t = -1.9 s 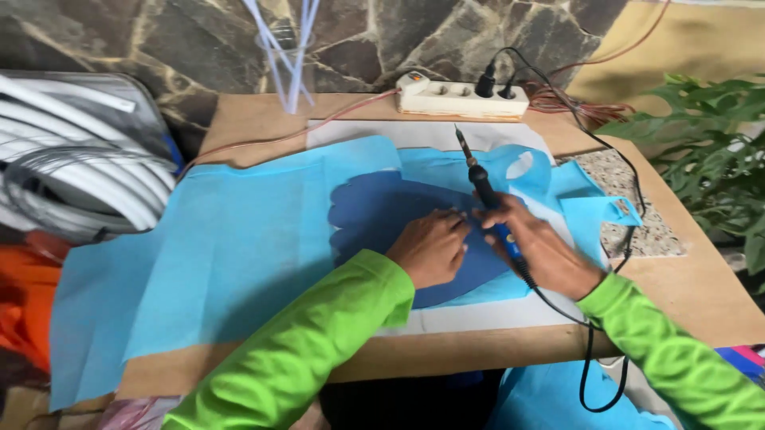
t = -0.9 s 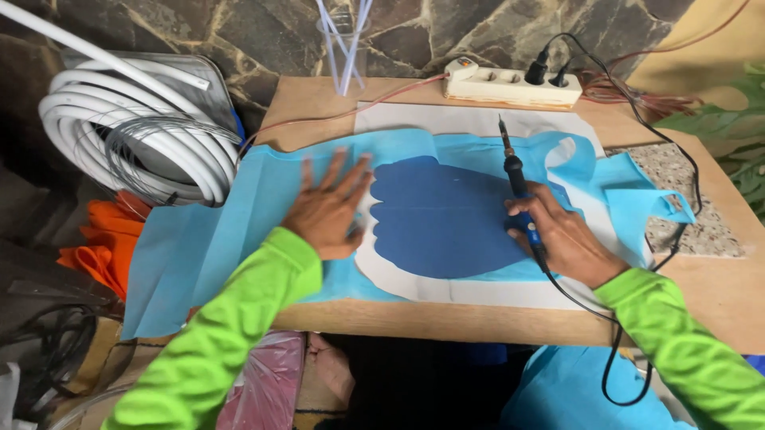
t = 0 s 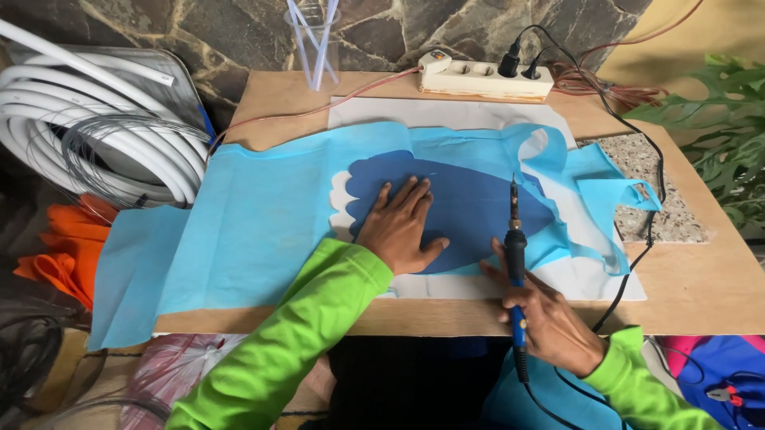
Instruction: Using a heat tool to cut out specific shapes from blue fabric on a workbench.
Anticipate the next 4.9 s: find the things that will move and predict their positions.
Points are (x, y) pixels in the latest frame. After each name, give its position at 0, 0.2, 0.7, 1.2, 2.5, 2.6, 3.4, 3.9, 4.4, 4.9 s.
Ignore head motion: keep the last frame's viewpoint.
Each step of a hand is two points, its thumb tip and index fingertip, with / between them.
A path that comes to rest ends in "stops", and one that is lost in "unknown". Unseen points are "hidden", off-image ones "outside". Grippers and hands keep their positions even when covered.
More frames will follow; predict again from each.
blue and black soldering iron: (515, 269) (508, 281) (523, 307) (618, 271) (553, 174) (563, 165) (731, 139) outside (570, 164) (571, 140)
large light blue fabric sheet: (263, 227) (256, 228) (252, 229) (251, 228) (261, 223) (257, 224) (275, 209) (277, 211) (276, 212) (267, 217)
left hand: (446, 242)/(429, 194) (445, 241)/(428, 194) (445, 242)/(429, 196) (442, 241)/(461, 220) (502, 229)/(524, 221) (503, 231)/(523, 220) (506, 231)/(520, 218) (509, 232)/(521, 212) stops
right hand: (507, 311)/(512, 308) (507, 320)/(503, 325) (511, 348)/(523, 350) (606, 315)/(592, 296) (537, 199)/(542, 185) (546, 189)/(554, 171) outside/(739, 135) outside (556, 199)/(563, 189) (558, 181)/(566, 165)

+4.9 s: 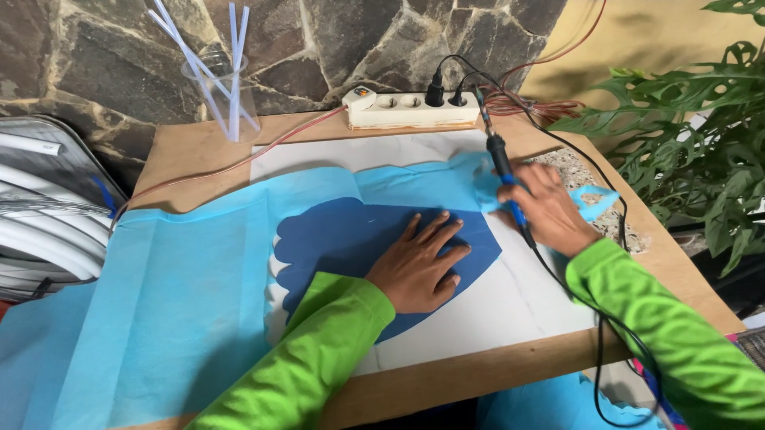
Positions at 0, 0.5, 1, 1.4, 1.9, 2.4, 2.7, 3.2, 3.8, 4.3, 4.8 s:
blue and black soldering iron: (503, 171) (584, 137) (624, 253) (594, 232) (585, 217) (575, 203) (575, 203) (574, 201) (573, 201) (569, 203) (577, 202)
left hand: (454, 279)/(468, 252) (456, 276)/(472, 254) (454, 279)/(480, 259) (460, 282)/(486, 257) stops
right hand: (498, 212)/(503, 197) (580, 168)/(573, 160) (640, 244)/(620, 244) (619, 211)/(594, 225) (603, 194)/(578, 213) (591, 173)/(568, 192) (591, 173)/(568, 192) (589, 171)/(567, 192) (592, 170)/(570, 192) (587, 172)/(564, 192) (601, 169)/(577, 189)

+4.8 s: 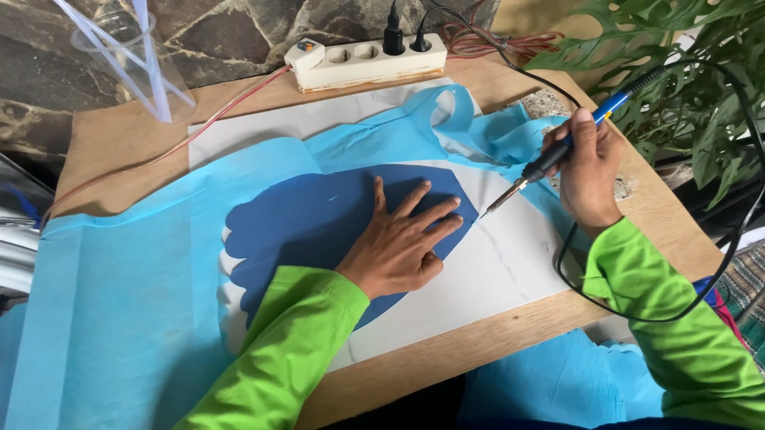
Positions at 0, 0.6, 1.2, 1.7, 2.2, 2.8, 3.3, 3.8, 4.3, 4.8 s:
blue and black soldering iron: (559, 149) (553, 152) (559, 151) (552, 154) (546, 159) (549, 157) (582, 152) (616, 168) (653, 184) (646, 144)
right hand: (585, 109)/(558, 135) (574, 112)/(550, 139) (584, 111)/(559, 136) (574, 114)/(550, 139) (567, 121)/(544, 145) (571, 118)/(546, 143) (629, 111)/(594, 135) outside/(759, 108) (650, 196)/(646, 200) (660, 172)/(640, 153)

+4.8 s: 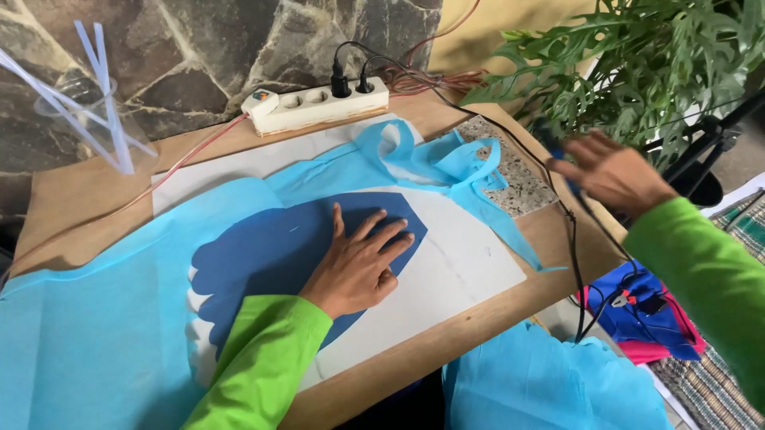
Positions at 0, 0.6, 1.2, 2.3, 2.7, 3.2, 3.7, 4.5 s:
blue and black soldering iron: (559, 155) (513, 181) (503, 169) stops
dark blue scalloped petal template: (301, 266) (301, 266) (301, 266) (301, 266) (301, 266) (301, 266) (308, 267) (315, 334)
large light blue fabric sheet: (98, 344) (98, 344) (98, 344) (98, 344) (98, 344) (98, 344) (72, 369) (59, 364)
left hand: (388, 270)/(410, 239) (381, 276)/(408, 242) (382, 276)/(409, 242) (385, 271)/(408, 246) (387, 272)/(408, 248) (386, 269)/(394, 264) (175, 340)/(161, 297) (152, 324)/(140, 291)
right hand: (573, 178)/(554, 163) (516, 180)/(508, 165) (428, 204)/(423, 171) (444, 258)/(421, 248) (452, 263)/(429, 259) (354, 227)/(335, 200) (336, 268)/(316, 250) (386, 376)/(338, 349)

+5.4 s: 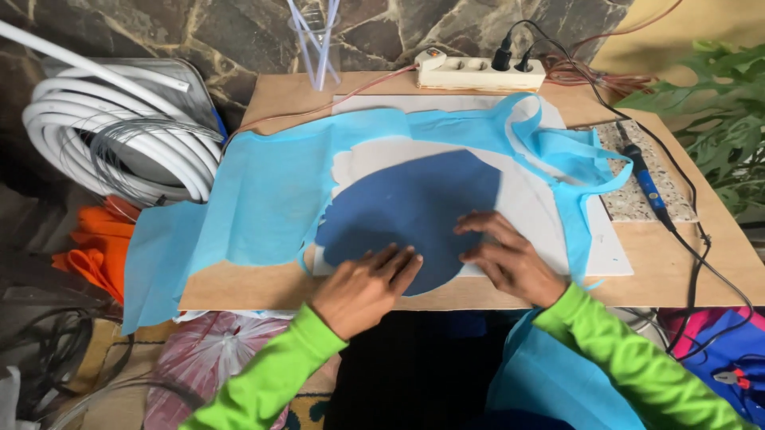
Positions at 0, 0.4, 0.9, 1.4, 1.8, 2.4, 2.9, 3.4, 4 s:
black-handled scissors: hidden hidden hidden hidden hidden (487, 339) outside outside outside
left hand: (390, 283)/(420, 258) (453, 259)/(461, 233) stops
right hand: (466, 259)/(463, 259) (519, 214)/(510, 213) (738, 209)/(693, 181) (708, 285)/(709, 295) (487, 327)/(493, 315) (494, 348)/(486, 320) outside outside outside

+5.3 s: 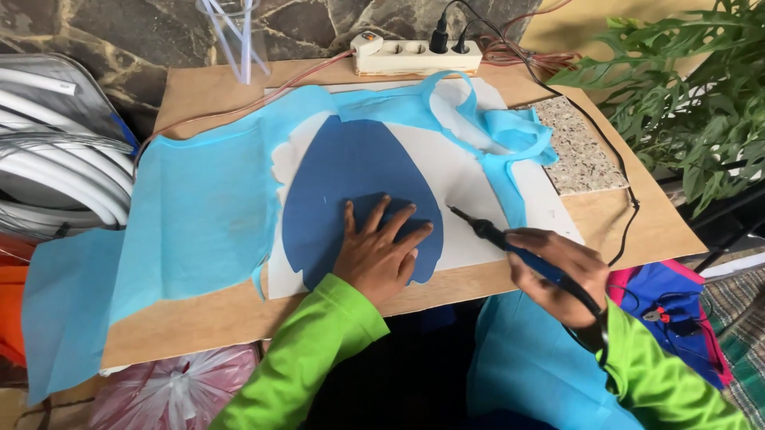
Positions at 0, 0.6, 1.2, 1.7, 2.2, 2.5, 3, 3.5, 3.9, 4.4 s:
blue and black soldering iron: (524, 256) (497, 267) (476, 270) (476, 272) (585, 283) (605, 172) (581, 165) stops
left hand: (410, 256)/(429, 230) (410, 255)/(429, 229) (410, 254)/(428, 229) (413, 252)/(427, 227) (412, 251)/(427, 228) (416, 252)/(431, 228) (416, 253)/(432, 229) (412, 254)/(431, 230) (412, 255)/(430, 230) (305, 391)/(347, 360)
right hand: (510, 248)/(506, 243) (485, 266)/(482, 253) (469, 270)/(468, 260) (474, 269)/(472, 258) (573, 285)/(584, 266) (631, 194)/(597, 174) (639, 185)/(602, 155) (434, 242)/(441, 198) (464, 263)/(484, 265) (435, 278)/(415, 260)

